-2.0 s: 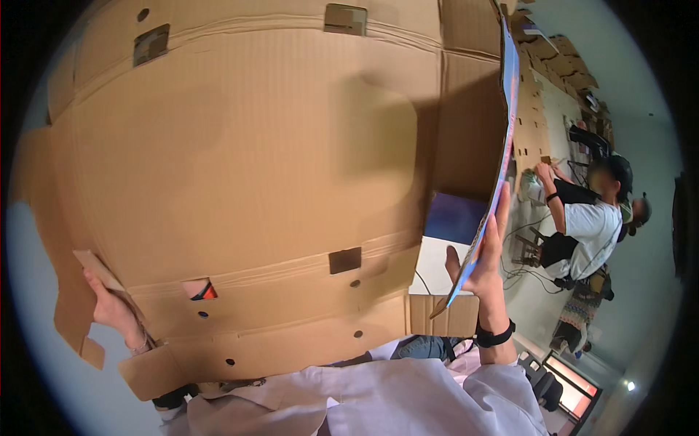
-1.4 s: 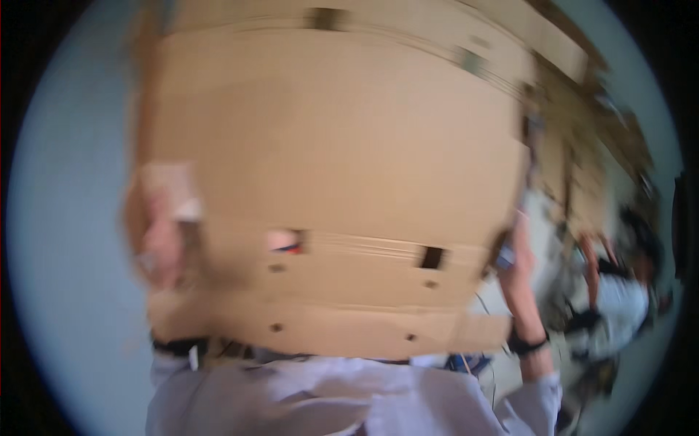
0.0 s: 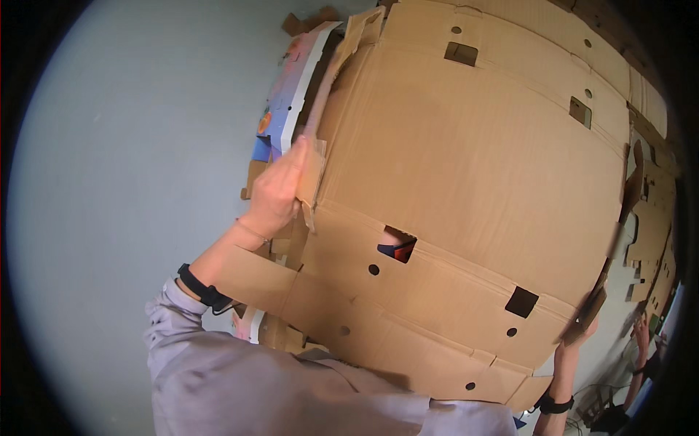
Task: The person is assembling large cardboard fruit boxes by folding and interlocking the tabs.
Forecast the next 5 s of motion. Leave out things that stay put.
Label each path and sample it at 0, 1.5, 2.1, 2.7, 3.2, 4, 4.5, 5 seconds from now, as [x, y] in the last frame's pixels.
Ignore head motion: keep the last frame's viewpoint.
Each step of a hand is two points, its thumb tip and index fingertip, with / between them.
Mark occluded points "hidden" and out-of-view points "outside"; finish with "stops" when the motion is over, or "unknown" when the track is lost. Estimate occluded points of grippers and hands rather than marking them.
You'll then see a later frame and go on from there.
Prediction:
peach and blue printed cardboard box blank: [481, 180] [486, 170] [476, 170] [478, 197] [483, 196] [490, 190] [509, 163] hidden
left hand: [298, 174]/[302, 140] [274, 127]/[293, 129] outside [450, 73]/[434, 79] [465, 101]/[464, 70] [193, 126]/[234, 108] [279, 135]/[296, 101] unknown
right hand: [583, 298]/[598, 283] [598, 269]/[596, 255] [649, 153]/[633, 151] [567, 114]/[571, 133] [553, 127]/[553, 120] [579, 351]/[572, 346] [469, 357]/[462, 332] unknown

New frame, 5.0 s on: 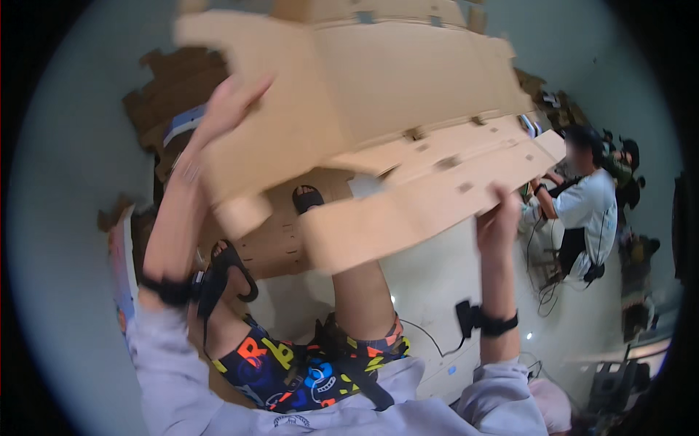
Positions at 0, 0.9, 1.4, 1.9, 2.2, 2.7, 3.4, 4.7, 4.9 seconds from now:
green and purple printed cardboard box blank: [278, 234] [278, 234] [278, 234] [289, 188] [284, 187] [234, 158] [231, 55] [259, 234] [256, 236]
left hand: [261, 75]/[276, 67] [234, 266]/[235, 248] [245, 256]/[246, 238] [262, 243]/[262, 224] [270, 246]/[272, 228] [285, 253]/[280, 242] [133, 230]/[157, 195] [260, 333]/[246, 304] [258, 332]/[245, 303]
right hand: [499, 195]/[494, 176] [314, 244]/[312, 238] [341, 257]/[345, 256] [339, 258]/[347, 254] [329, 261]/[332, 269] [280, 102]/[282, 119] [561, 99]/[551, 75] [340, 303]/[328, 281] [347, 299]/[334, 284]

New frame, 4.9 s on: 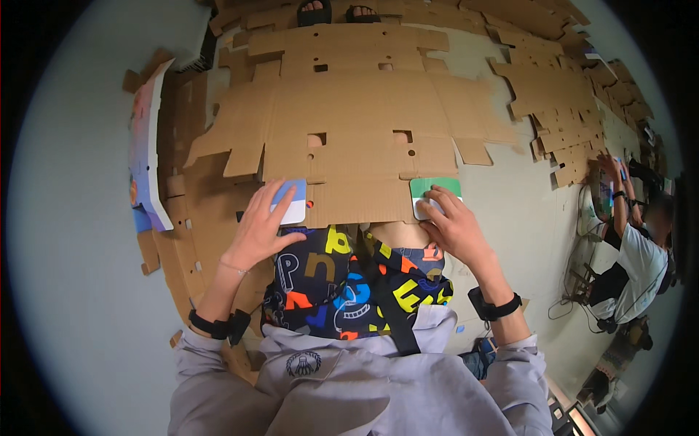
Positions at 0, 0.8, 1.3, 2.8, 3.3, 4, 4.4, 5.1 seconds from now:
green and purple printed cardboard box blank: [355, 101] [337, 124] [346, 126] [349, 142] [346, 137] [347, 128] [350, 120] [351, 118]
left hand: [300, 232]/[294, 190] [294, 181]/[284, 186] [325, 229]/[324, 180] [329, 220]/[319, 199] [327, 183]/[309, 181] [347, 156]/[309, 166] [337, 129]/[312, 143] [330, 125]/[318, 108]
right hand: [428, 226]/[423, 202] [385, 164]/[400, 164] [393, 167]/[398, 158] [378, 210]/[398, 190] [367, 183]/[387, 168] [379, 141]/[396, 141] [379, 123]/[377, 124] [371, 122]/[377, 114]

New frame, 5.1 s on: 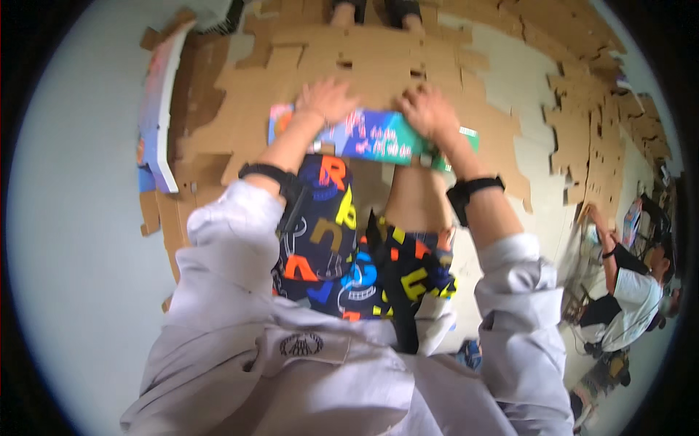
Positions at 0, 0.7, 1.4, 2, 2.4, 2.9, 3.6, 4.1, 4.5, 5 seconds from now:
green and purple printed cardboard box blank: [377, 98] [376, 101] [382, 116] [373, 213] [373, 206] [375, 198] [374, 195] [373, 197] [376, 200] [369, 228]
left hand: [357, 101]/[346, 83] [353, 105]/[345, 91] [345, 177]/[330, 153] [238, 67]/[235, 73] [283, 74]/[286, 72] [307, 93]/[305, 67] [322, 138]/[322, 104] [325, 142]/[326, 116] [325, 149]/[326, 122] [315, 171]/[328, 156]
right hand: [399, 104]/[405, 98] [397, 105]/[407, 91] [426, 187]/[441, 165] [524, 115]/[522, 124] [481, 95]/[477, 91] [464, 100]/[463, 81] [435, 140]/[438, 102] [440, 148]/[437, 125] [442, 149]/[445, 136] [428, 176]/[418, 164]

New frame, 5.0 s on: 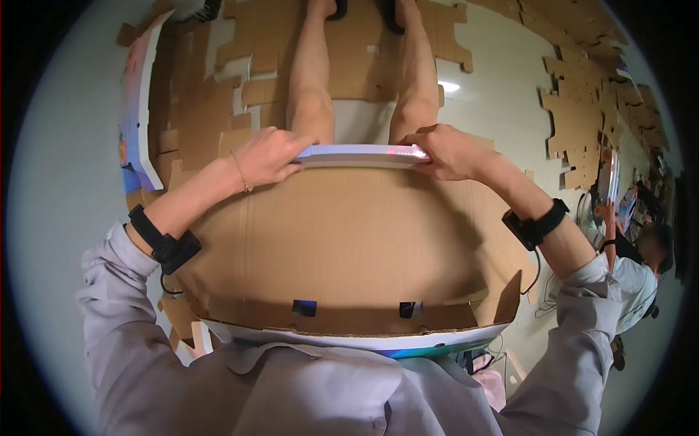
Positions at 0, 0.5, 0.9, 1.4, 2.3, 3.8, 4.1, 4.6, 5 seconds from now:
green and purple printed cardboard box blank: [358, 223] [358, 240] [356, 237] [366, 210] [384, 143] [350, 29] [350, 38] [350, 49] [354, 47]
left hand: [299, 165]/[312, 148] [327, 221]/[346, 184] [317, 193]/[329, 164] [233, 172]/[239, 152] [175, 207]/[178, 187] [217, 85]/[222, 86] [227, 83]/[234, 84] [227, 91]/[236, 88] [231, 84]/[234, 80]
right hand: [420, 167]/[409, 154] [399, 222]/[392, 179] [415, 189]/[402, 159] [528, 174]/[530, 157] [523, 200]/[516, 185] [480, 86]/[470, 94] [476, 85]/[463, 89] [477, 93]/[481, 106] [481, 77]/[477, 75]

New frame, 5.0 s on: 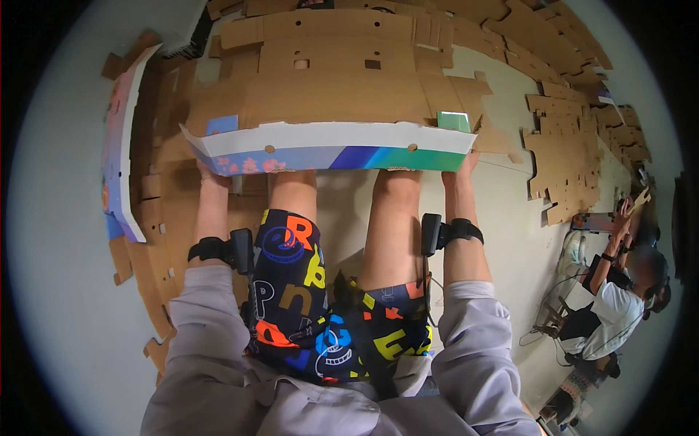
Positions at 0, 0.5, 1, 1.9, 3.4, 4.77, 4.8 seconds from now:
green and purple printed cardboard box blank: [336, 104] [348, 169] [336, 210] [329, 216] [336, 224] [337, 218] [338, 217]
left hand: [213, 136]/[217, 130] [158, 218]/[154, 197] [172, 229]/[182, 216] [182, 241]/[179, 230] [187, 256]/[183, 246] [197, 258]/[201, 228] [197, 257]/[202, 227]
right hand: [465, 132]/[460, 128] [519, 247]/[538, 230] [487, 245]/[496, 227] [483, 266]/[490, 232] [471, 274]/[478, 253] [471, 273]/[460, 257] [473, 272]/[461, 255]

